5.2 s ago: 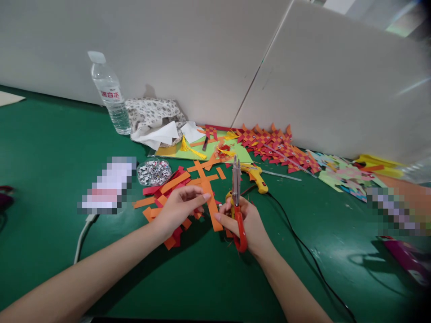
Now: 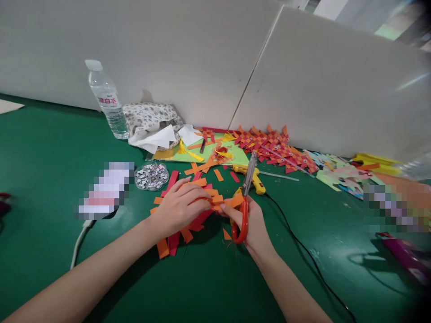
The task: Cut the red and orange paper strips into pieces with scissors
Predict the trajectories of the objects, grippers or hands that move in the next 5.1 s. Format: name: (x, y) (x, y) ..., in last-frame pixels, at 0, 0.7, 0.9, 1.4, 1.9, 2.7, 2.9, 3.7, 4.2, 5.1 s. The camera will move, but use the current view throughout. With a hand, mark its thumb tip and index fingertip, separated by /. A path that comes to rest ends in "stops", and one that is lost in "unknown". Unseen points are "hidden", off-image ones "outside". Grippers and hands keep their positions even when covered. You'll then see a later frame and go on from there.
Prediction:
red and yellow handled scissors: (245, 196) (241, 199) (243, 200) (271, 194) (263, 194) (258, 193) (255, 194) (248, 197) (260, 197) (265, 193)
orange paper strip: (226, 203) (225, 204) (223, 207) (225, 195) (217, 194) (221, 206) (217, 208) (226, 211) (233, 206) (224, 199)
orange paper strip: hidden hidden hidden (225, 186) (223, 172) (208, 196) stops
left hand: (205, 204)/(209, 207) (211, 215)/(221, 201) (205, 209)/(209, 204) (199, 195)/(197, 197) (200, 189)/(202, 200) (213, 217)/(214, 215) (214, 218)/(214, 216) (223, 242)/(219, 232) (225, 246)/(221, 236) (214, 211)/(212, 210)
right hand: (220, 203)/(231, 199) (216, 207)/(231, 200) (215, 209)/(231, 202) (242, 191)/(251, 193) (237, 195)/(246, 196) (233, 194)/(241, 198) (227, 204)/(239, 201) (223, 200)/(237, 201) (230, 198)/(243, 200) (239, 195)/(249, 197)

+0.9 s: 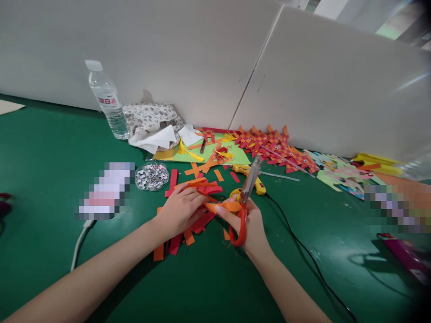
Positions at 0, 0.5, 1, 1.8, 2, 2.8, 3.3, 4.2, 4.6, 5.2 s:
red and yellow handled scissors: (243, 200) (271, 194) (264, 194) (258, 193) (255, 195) (248, 198) (260, 197) (265, 193) (259, 193) (242, 201)
orange paper strip: (224, 207) (225, 195) (217, 194) (221, 207) (217, 209) (226, 211) (233, 206) (225, 200) (226, 203) (213, 213)
orange paper strip: hidden (225, 186) (224, 173) (215, 197) stops
left hand: (205, 209)/(209, 204) (199, 195)/(197, 197) (200, 189)/(202, 201) (213, 217)/(214, 215) (214, 218)/(215, 216) (223, 243)/(220, 232) (225, 246)/(221, 236) (215, 211)/(212, 210) (214, 214)/(210, 214) (210, 209)/(203, 208)
right hand: (215, 209)/(231, 202) (243, 192)/(252, 193) (237, 195)/(246, 196) (233, 195)/(241, 198) (227, 204)/(239, 201) (223, 201)/(237, 201) (230, 199)/(243, 200) (239, 195)/(249, 197) (232, 199)/(243, 197) (210, 222)/(228, 208)

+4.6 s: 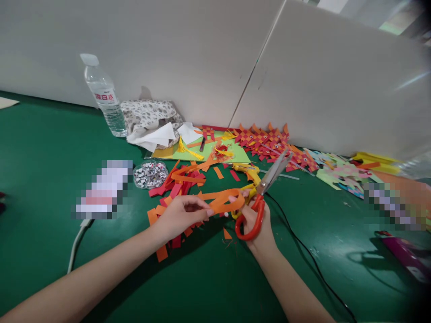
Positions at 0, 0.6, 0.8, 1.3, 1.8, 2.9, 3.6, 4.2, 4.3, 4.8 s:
red and yellow handled scissors: (260, 192) (243, 200) (241, 201) (253, 193) (258, 194) (251, 197) (251, 197) (266, 192) (271, 193) (266, 194)
orange paper strip: (226, 202) (213, 212) (218, 191) (227, 200) (230, 199) (230, 199) (230, 200) (229, 204) (228, 206) (222, 219)
left hand: (215, 213)/(210, 213) (210, 208)/(203, 207) (211, 204)/(202, 206) (218, 218)/(209, 216) (216, 217)/(213, 214) (216, 219)/(204, 211) (217, 221)/(204, 211) (214, 219)/(202, 214) (214, 219)/(203, 215) (217, 217)/(201, 213)
right hand: (233, 198)/(244, 196) (210, 222)/(228, 208) (210, 221)/(224, 208) (223, 204)/(231, 200) (226, 200)/(238, 198) (220, 204)/(232, 200) (219, 205)/(232, 200) (237, 195)/(249, 195) (243, 192)/(253, 196) (235, 197)/(248, 199)

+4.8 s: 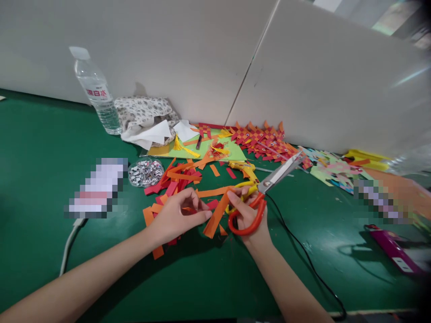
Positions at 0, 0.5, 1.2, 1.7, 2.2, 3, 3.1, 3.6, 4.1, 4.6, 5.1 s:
red and yellow handled scissors: (260, 190) (250, 193) (253, 192) (257, 192) (250, 191) (232, 199) (230, 201) (231, 198) (223, 205) (223, 205) (248, 188)
orange paper strip: (217, 215) (210, 222) (215, 218) (220, 217) (210, 195) (204, 188) (201, 190) (201, 193) (195, 204) (194, 207) (179, 193)
left hand: (213, 213)/(196, 210) (211, 221)/(196, 214) (214, 225)/(198, 217) (213, 233)/(200, 223) (211, 207)/(193, 206) (208, 203)/(192, 200) (206, 201)/(189, 200) (205, 199)/(189, 200) (192, 182)/(176, 185) (191, 182)/(183, 177) (188, 190)/(195, 185)
right hand: (230, 193)/(243, 195) (220, 199)/(234, 198) (224, 195)/(238, 196) (230, 193)/(242, 196) (227, 192)/(235, 196) (207, 210)/(222, 206) (205, 213)/(221, 208) (205, 213)/(221, 206) (201, 227)/(216, 212) (200, 229)/(216, 213) (228, 193)/(235, 190)

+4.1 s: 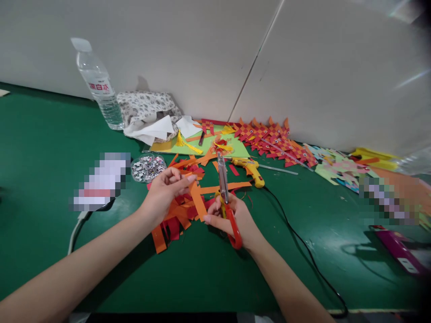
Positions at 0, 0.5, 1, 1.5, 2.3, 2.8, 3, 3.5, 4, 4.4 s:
red and yellow handled scissors: (226, 201) (226, 202) (252, 184) (237, 186) (268, 184) (276, 183) (273, 179) (250, 182) (250, 184) (245, 188)
orange paper strip: (198, 199) (197, 203) (182, 188) (168, 175) stops
orange paper strip: (214, 189) (214, 189) (214, 189) (214, 189) (218, 178) (215, 179) (217, 185) (211, 200) (215, 202) (211, 198)
left hand: (195, 178)/(179, 181) (194, 178)/(186, 172) (191, 186)/(198, 181) (206, 208)/(212, 195) (200, 191)/(206, 189) (203, 192)/(199, 184) (205, 196)/(203, 189) (207, 200)/(206, 201) (215, 215)/(208, 206) (214, 212)/(207, 203)
right hand: (203, 222)/(219, 208) (203, 224)/(218, 209) (231, 189)/(238, 187) (225, 200)/(230, 188) (237, 193)/(251, 189) (242, 200)/(253, 193) (248, 198)/(252, 191) (232, 205)/(235, 197) (222, 197)/(235, 195) (218, 199)/(233, 197)

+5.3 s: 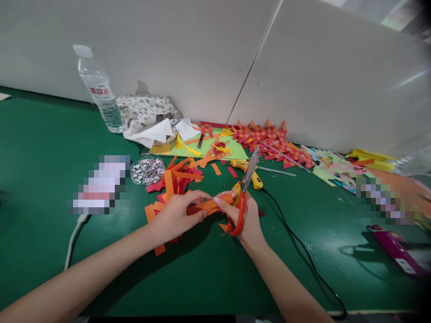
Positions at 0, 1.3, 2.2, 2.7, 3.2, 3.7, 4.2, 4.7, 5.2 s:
red and yellow handled scissors: (243, 190) (246, 190) (244, 191) (246, 191) (246, 191) (246, 191) (256, 187) (250, 186) (261, 186)
orange paper strip: (212, 204) (211, 196) (209, 194) (209, 193) (209, 193) (209, 193) (204, 182) (209, 189) (211, 188)
left hand: (206, 212)/(213, 203) (202, 194)/(196, 184) (202, 191)/(198, 186) (204, 195)/(198, 186) (202, 193)/(197, 188) (200, 191)/(195, 188) (191, 180)/(186, 179) (196, 185)/(192, 184) (197, 187)/(194, 185)
right hand: (216, 199)/(233, 198) (218, 200)/(235, 197) (216, 201)/(233, 197) (218, 201)/(234, 197) (216, 201)/(234, 198) (219, 199)/(234, 196) (229, 191)/(240, 193) (225, 196)/(239, 193) (236, 188)/(246, 193)

